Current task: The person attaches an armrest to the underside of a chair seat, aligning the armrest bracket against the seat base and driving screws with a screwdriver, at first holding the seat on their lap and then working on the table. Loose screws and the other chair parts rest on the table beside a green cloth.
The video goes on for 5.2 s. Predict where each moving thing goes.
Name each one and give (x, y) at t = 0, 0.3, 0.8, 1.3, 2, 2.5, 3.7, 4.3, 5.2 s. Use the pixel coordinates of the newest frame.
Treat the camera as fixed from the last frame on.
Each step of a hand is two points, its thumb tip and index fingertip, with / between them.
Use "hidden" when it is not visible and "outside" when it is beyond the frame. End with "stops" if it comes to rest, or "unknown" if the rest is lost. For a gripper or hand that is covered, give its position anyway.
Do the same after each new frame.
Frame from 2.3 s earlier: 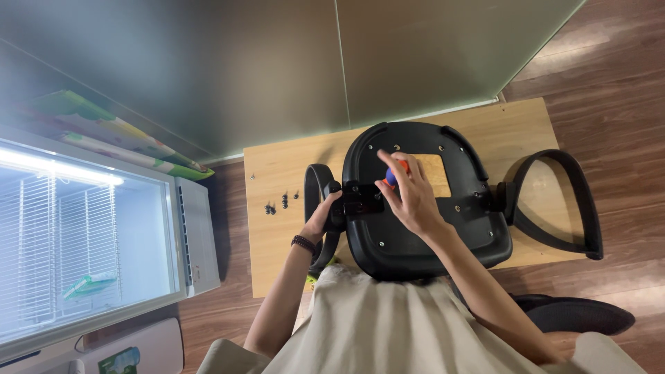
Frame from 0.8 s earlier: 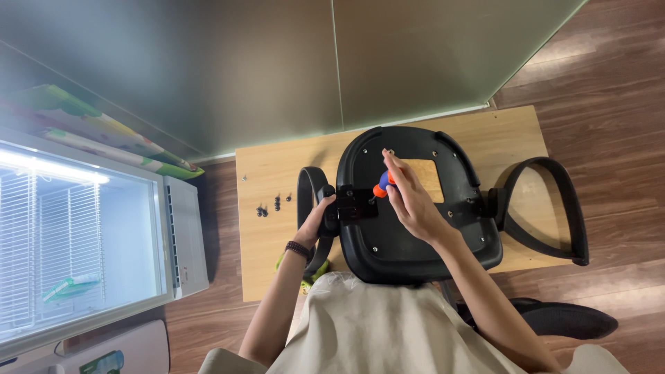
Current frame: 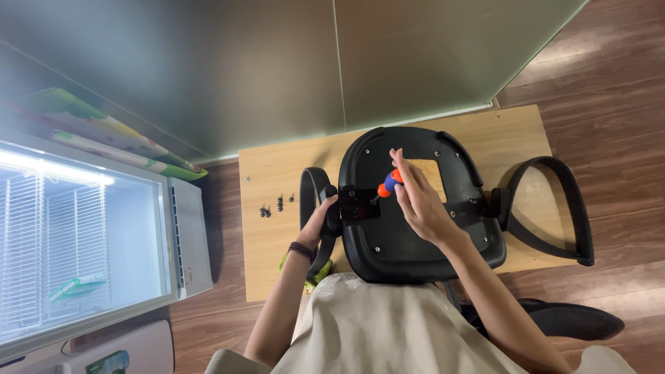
right hand: (396, 185)/(399, 149) (389, 182)/(387, 157) (384, 187)/(383, 158) (390, 185)/(385, 162) (391, 191)/(392, 169) (391, 193)/(394, 171) (399, 183)/(398, 162) (388, 188)/(380, 163) (393, 190)/(404, 169)

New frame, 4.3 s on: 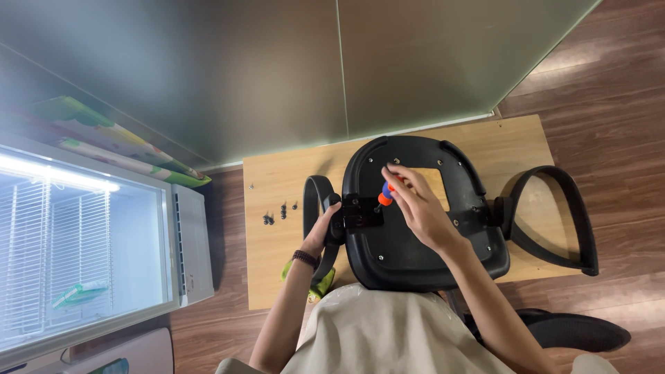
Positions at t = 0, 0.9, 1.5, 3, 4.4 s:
right hand: (390, 196)/(381, 171) (395, 198)/(405, 177) (391, 196)/(405, 192) (395, 197)/(406, 191) (392, 202)/(404, 197)

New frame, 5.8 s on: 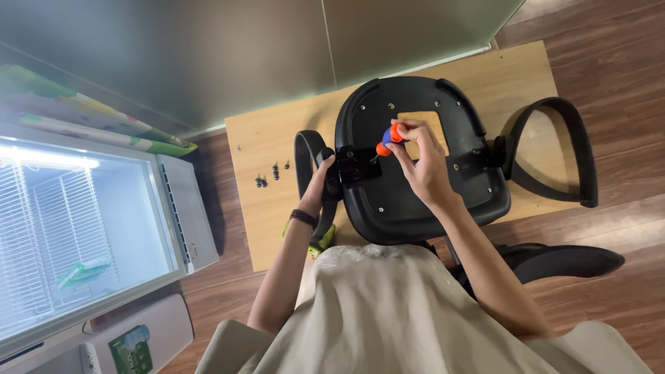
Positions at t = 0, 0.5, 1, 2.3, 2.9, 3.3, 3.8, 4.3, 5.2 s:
orange and blue screwdriver: (386, 144) (386, 148) (498, 145) (520, 224) (532, 235) (531, 230) (521, 233) (531, 238) (400, 180)
small black screw: (287, 165) (287, 165) (287, 165) (287, 165) (287, 165) (287, 165) (287, 165) (287, 165) (368, 173)
left hand: (332, 155)/(343, 161) (333, 158)/(341, 168) (337, 159)/(327, 160) (322, 155)/(311, 162) (313, 160)/(319, 163) (343, 164)/(323, 157) (352, 162)/(331, 157) (292, 172)/(284, 165) (360, 173)/(362, 171)
right hand: (389, 143)/(401, 135) (389, 146)/(401, 132) (495, 101)/(492, 95) (501, 193)/(507, 195) (511, 200)/(519, 202) (513, 196)/(519, 200) (507, 199)/(510, 202) (509, 202)/(509, 201) (375, 179)/(376, 168)

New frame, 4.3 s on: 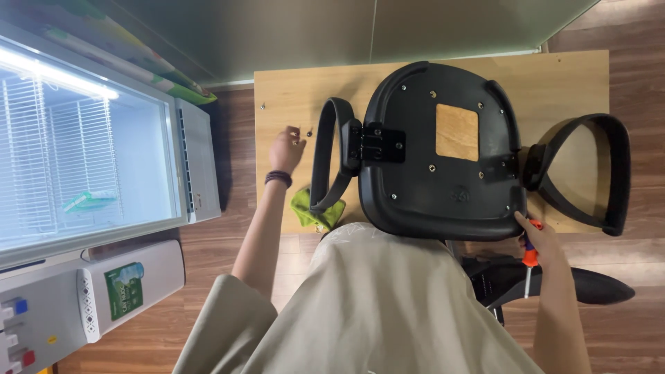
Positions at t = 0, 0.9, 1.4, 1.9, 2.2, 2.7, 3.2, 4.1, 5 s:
orange and blue screwdriver: (531, 255) (414, 166) (418, 150) (397, 156) (395, 155) (401, 156) (399, 157) (403, 163) (437, 136)
small black screw: (309, 133) (382, 153) (395, 150) hidden hidden hidden hidden (383, 155) (386, 161)
left hand: (304, 141)/(297, 132) (374, 152)/(376, 150) (353, 143)/(325, 121) (376, 154)/(345, 134) (376, 153)/(352, 136) (376, 151)/(350, 134) (378, 154)/(349, 132) stops
right hand: (517, 214)/(518, 214) (389, 161)/(392, 150) (395, 153)/(398, 142) (382, 162)/(386, 154) (380, 163)/(385, 154) (381, 162)/(388, 154) (380, 163)/(393, 158) (383, 162)/(388, 157) (435, 126)/(448, 95)

